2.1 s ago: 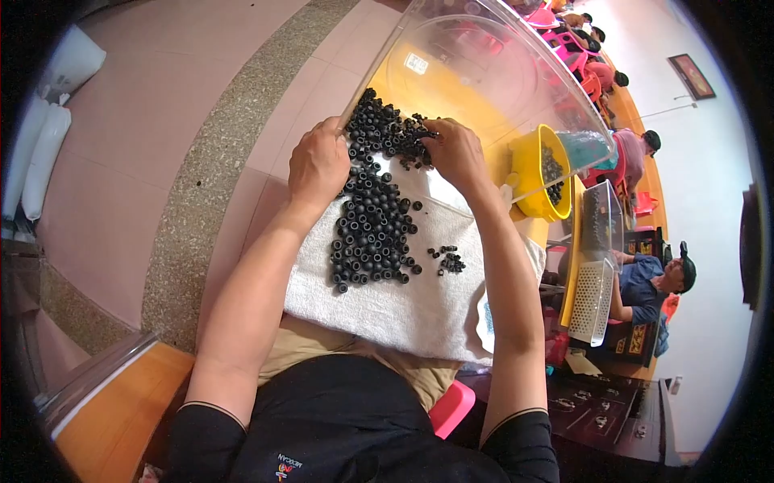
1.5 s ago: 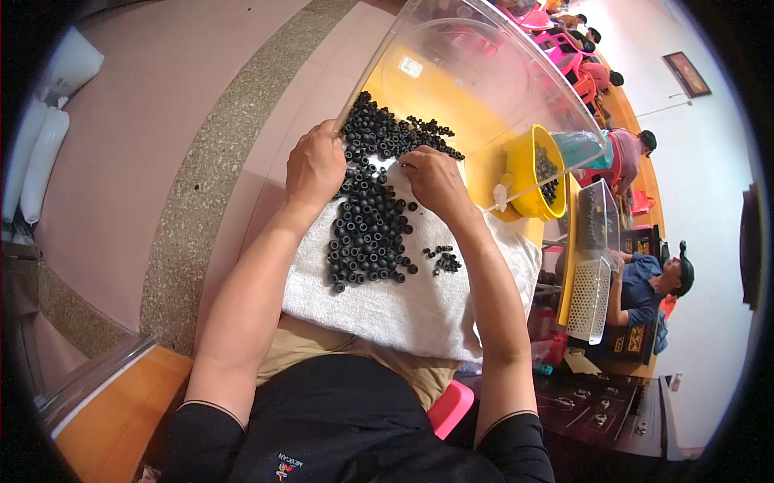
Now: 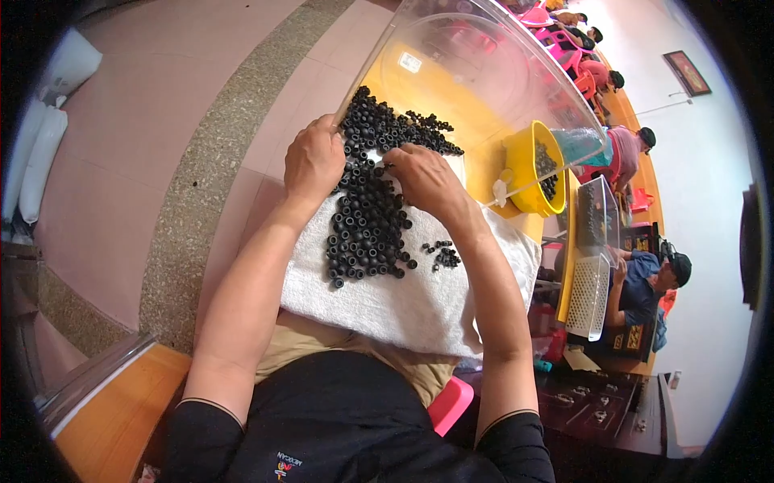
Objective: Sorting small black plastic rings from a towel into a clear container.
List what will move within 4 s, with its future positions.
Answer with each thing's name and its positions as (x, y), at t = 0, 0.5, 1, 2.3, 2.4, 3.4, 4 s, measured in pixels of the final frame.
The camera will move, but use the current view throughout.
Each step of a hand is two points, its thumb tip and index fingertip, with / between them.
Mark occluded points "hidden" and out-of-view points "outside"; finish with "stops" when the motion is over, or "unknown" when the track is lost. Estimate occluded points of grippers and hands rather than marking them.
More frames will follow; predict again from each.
right hand: (400, 172)/(389, 161) (430, 185)/(428, 178) (443, 218)/(439, 211) (435, 159)/(440, 142) (433, 159)/(437, 144) (445, 175)/(442, 165) (424, 158)/(431, 148)

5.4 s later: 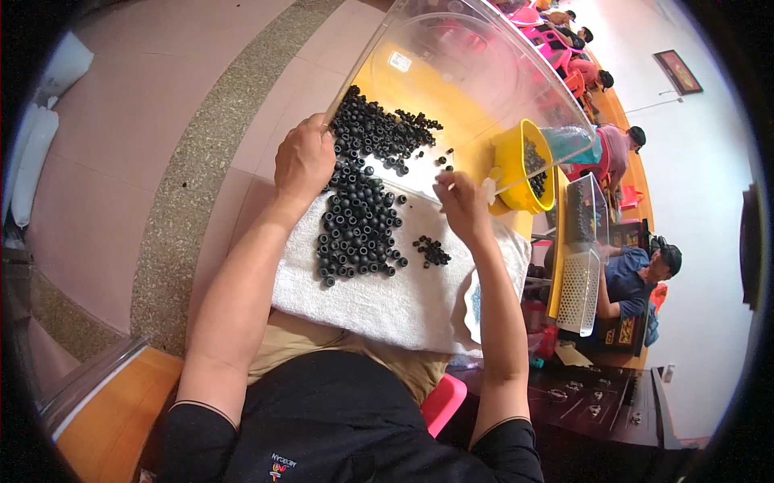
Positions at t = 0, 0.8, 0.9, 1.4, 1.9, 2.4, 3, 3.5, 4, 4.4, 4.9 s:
right hand: (440, 190)/(439, 183) (451, 158)/(450, 156) (448, 152)/(451, 151) (447, 162)/(444, 158) (419, 271)/(416, 249) (424, 261)/(421, 250) (427, 160)/(424, 150) (432, 202)/(429, 196) (448, 183)/(452, 171) (433, 121)/(444, 118) (394, 116)/(409, 115)

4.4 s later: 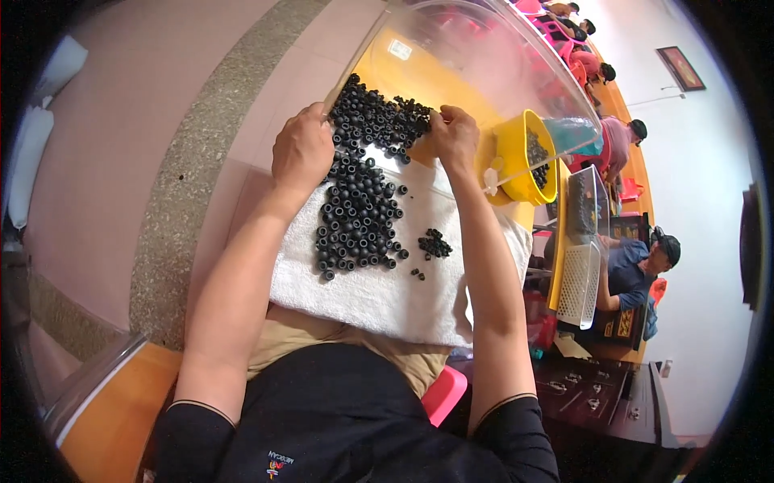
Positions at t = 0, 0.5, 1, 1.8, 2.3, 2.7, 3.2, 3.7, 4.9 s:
left hand: (323, 123)/(322, 113) (324, 125)/(322, 112) (322, 126)/(324, 112) (324, 126)/(324, 112) (324, 119)/(323, 110) (322, 118)/(320, 112) (320, 118)/(319, 112) (322, 116)/(322, 109) (346, 114)/(339, 103)
right hand: (433, 110)/(444, 107) (393, 105)/(408, 104) (384, 104)/(389, 94) (422, 103)/(425, 97) (453, 241)/(453, 232) (443, 254)/(444, 242) (445, 265)/(449, 253) (430, 265)/(431, 260) (315, 159)/(320, 157)

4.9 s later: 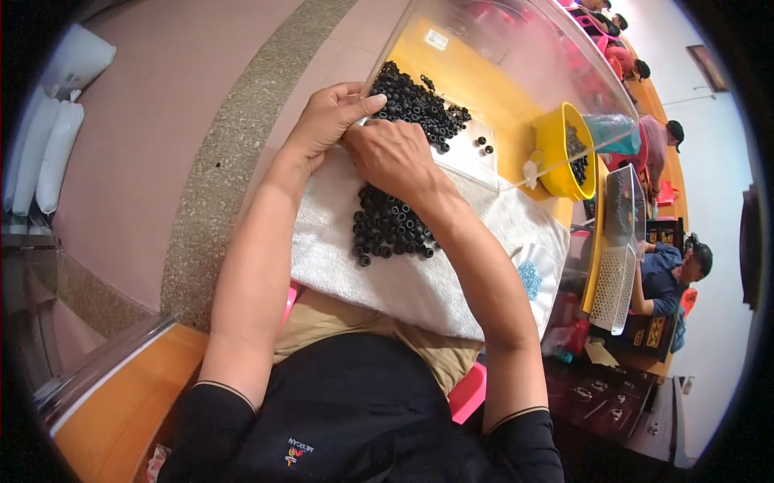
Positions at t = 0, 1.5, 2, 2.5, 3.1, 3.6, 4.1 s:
left hand: (385, 102)/(378, 91) (367, 107)/(364, 94) (365, 107)/(363, 95) (363, 104)/(359, 94) stops
right hand: (355, 145)/(360, 145) (425, 93)/(431, 84) (424, 96)/(428, 97) (468, 121)/(468, 113) (486, 245)/(487, 234) (488, 245)/(489, 234) (494, 246)/(492, 233)

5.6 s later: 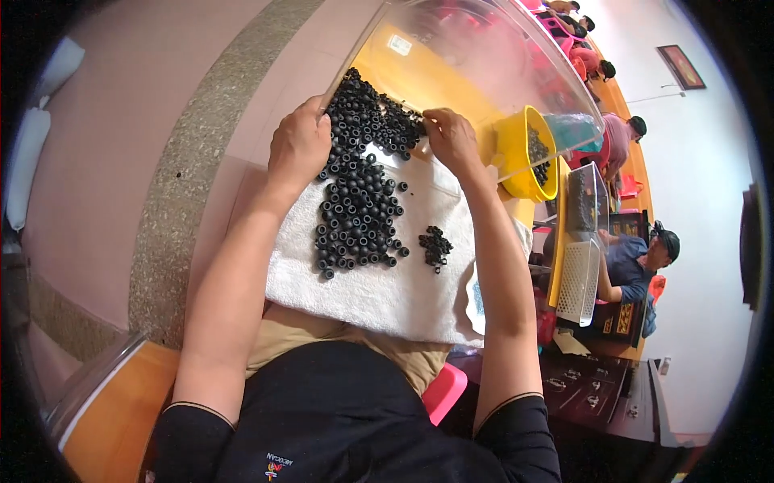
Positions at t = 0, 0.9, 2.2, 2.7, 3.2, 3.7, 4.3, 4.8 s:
right hand: (425, 118)/(426, 112) (401, 121)/(408, 108) (411, 108)/(409, 101) (456, 225)/(455, 215) (450, 256)/(449, 245) stops

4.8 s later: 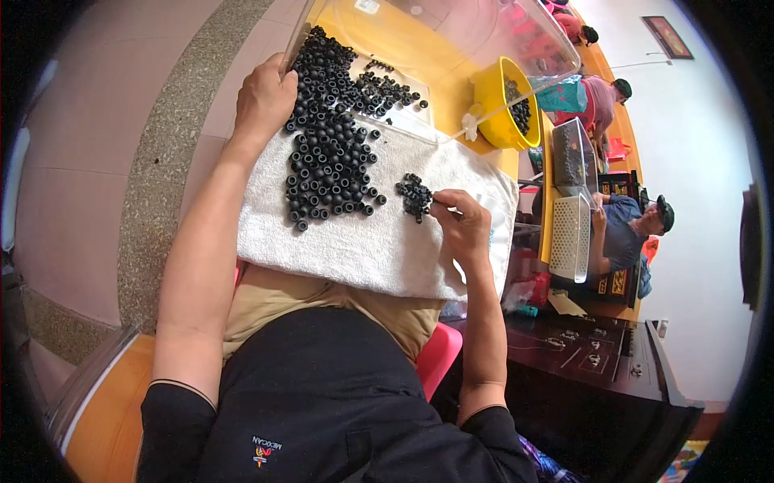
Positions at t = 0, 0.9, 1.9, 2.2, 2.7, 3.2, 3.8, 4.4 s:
right hand: (434, 208)/(434, 197) (427, 212)/(428, 203) (372, 65)/(381, 55) (376, 69)/(372, 67) (382, 74)/(375, 70) (385, 83)/(375, 68) (371, 84)/(358, 79) (368, 88)/(362, 77)

